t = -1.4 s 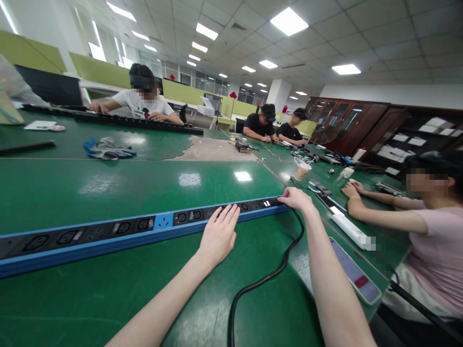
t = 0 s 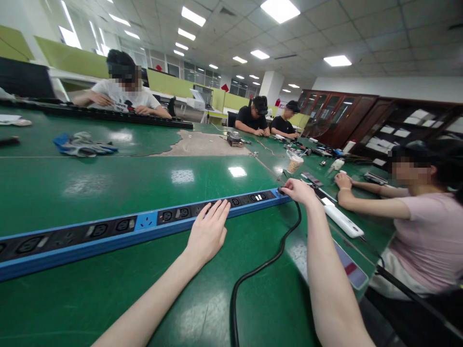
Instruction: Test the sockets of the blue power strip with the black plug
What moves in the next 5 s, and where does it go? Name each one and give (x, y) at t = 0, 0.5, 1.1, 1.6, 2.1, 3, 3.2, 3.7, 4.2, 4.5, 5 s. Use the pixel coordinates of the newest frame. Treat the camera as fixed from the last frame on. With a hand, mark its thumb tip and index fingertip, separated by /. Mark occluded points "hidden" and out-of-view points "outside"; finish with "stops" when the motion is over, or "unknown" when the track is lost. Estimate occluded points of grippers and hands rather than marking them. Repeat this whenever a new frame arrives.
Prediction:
black plug with cable: (284, 188) (282, 189) (282, 190) (282, 190) (281, 190) (296, 180) (295, 187) (288, 187) (288, 189) (286, 187) (284, 183)
right hand: (283, 190)/(287, 189) (278, 191)/(284, 190) (279, 192)/(284, 191) (279, 192)/(284, 192) (279, 191)/(285, 191) (295, 178)/(300, 179) (292, 186)/(295, 185) (287, 185)/(285, 187) (287, 185)/(285, 186) (286, 183)/(282, 182) (282, 182)/(284, 184)

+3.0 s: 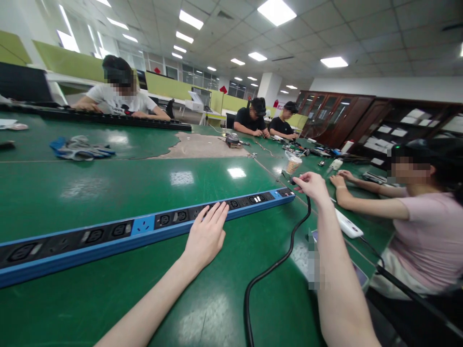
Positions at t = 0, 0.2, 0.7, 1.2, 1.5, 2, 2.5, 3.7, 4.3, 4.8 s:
black plug with cable: (294, 181) (294, 188) (287, 188) (286, 190) (284, 188) (282, 185) (288, 185) (285, 188) stops
left hand: (221, 227)/(232, 207) (221, 227)/(232, 207) (248, 248)/(252, 237) (250, 230)/(255, 237) (238, 207)/(241, 208) (222, 197)/(224, 193) (219, 224)/(230, 207) stops
right hand: (293, 179)/(298, 180) (291, 187)/(293, 186) (286, 187)/(284, 188) (285, 187)/(284, 187) (284, 185)/(281, 184) (281, 183)/(283, 185) (287, 185)/(291, 188) (284, 188)/(287, 187) stops

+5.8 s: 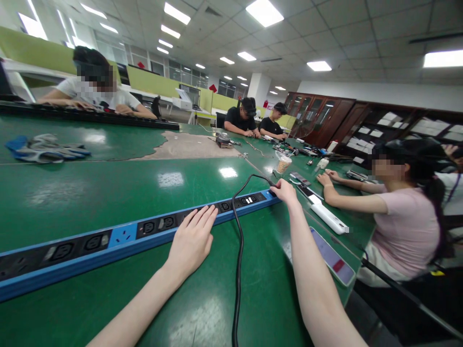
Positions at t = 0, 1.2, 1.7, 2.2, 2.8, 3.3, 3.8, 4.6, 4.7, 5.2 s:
black plug with cable: (275, 188) (275, 188) (275, 188) (274, 188) (275, 188) (276, 188) (275, 184) (285, 184) stops
right hand: (272, 188)/(277, 188) (273, 186)/(279, 186) (275, 187)/(280, 189) (274, 186)/(279, 187) (274, 188)/(276, 188) (274, 186)/(278, 187) (276, 183)/(279, 184) (285, 183)/(287, 185) stops

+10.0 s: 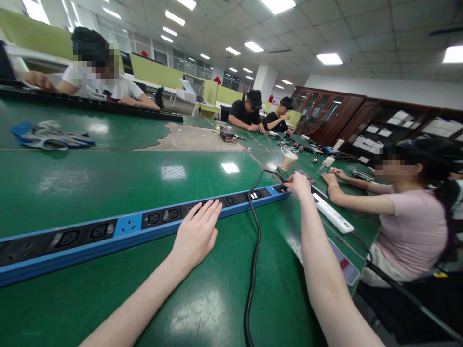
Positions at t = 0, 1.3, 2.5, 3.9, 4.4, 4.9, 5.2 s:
black plug with cable: (287, 184) (286, 182) (285, 183) (259, 172) (215, 180) (157, 214) (136, 224)
left hand: (213, 227)/(225, 206) (212, 228)/(224, 205) (212, 227)/(223, 205) (208, 217)/(201, 192) (162, 271)/(170, 271) outside outside
right hand: (286, 184)/(288, 181) (285, 186)/(288, 182) (285, 182)/(290, 183) (261, 179)/(261, 170) (220, 186)/(223, 179) (160, 199)/(169, 202) (133, 209)/(152, 209)

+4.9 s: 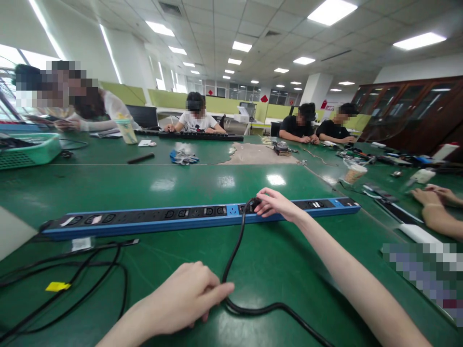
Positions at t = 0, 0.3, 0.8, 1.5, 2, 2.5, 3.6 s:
black plug with cable: (255, 203) (245, 207) (212, 206) (115, 210) (112, 215) (93, 213) (105, 215)
left hand: (227, 270)/(216, 298) (133, 213)/(134, 205) (104, 224)/(111, 211) (102, 224)/(110, 211) (110, 223)/(113, 211) (101, 219)/(95, 202) (100, 225)/(108, 213)
right hand: (259, 194)/(259, 198) (245, 198)/(251, 200) (215, 212)/(210, 205) (127, 207)/(120, 207) (121, 219)/(120, 210) (96, 206)/(104, 209) (104, 211)/(119, 207)

